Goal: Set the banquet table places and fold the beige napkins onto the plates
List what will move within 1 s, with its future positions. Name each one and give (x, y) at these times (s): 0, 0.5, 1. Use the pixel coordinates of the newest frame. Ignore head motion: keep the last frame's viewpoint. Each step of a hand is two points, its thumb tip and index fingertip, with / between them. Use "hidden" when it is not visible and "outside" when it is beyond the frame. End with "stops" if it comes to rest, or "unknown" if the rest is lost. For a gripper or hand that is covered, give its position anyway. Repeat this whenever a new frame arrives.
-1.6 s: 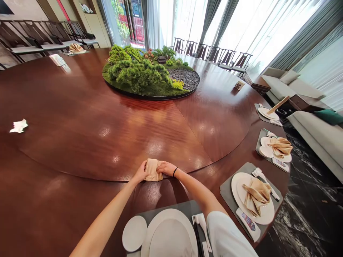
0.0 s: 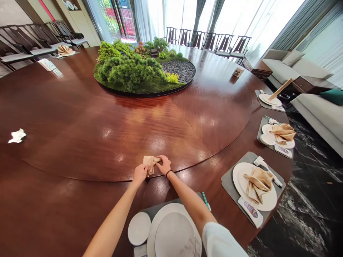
beige cloth napkin: (151, 164) (167, 184) (176, 245)
left hand: (149, 167)/(148, 170) (167, 185)/(171, 183) (166, 238)/(169, 219)
right hand: (159, 164)/(157, 160) (176, 208)/(181, 188) outside/(182, 242)

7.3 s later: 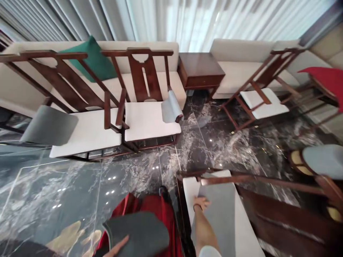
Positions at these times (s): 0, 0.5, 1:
stack of grey placemats: (138, 233) (119, 196) (95, 151)
grey placemat: (220, 214) (192, 186) (155, 149)

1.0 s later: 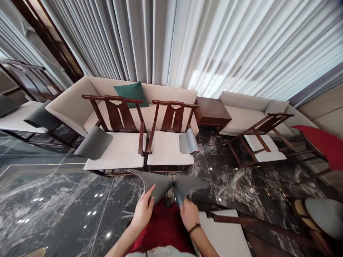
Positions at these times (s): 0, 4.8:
stack of grey placemats: (154, 183) outside
grey placemat: (43, 117) (58, 99)
left hand: (153, 197)/(155, 185) outside
right hand: (182, 206)/(181, 202) (14, 89)/(20, 90)

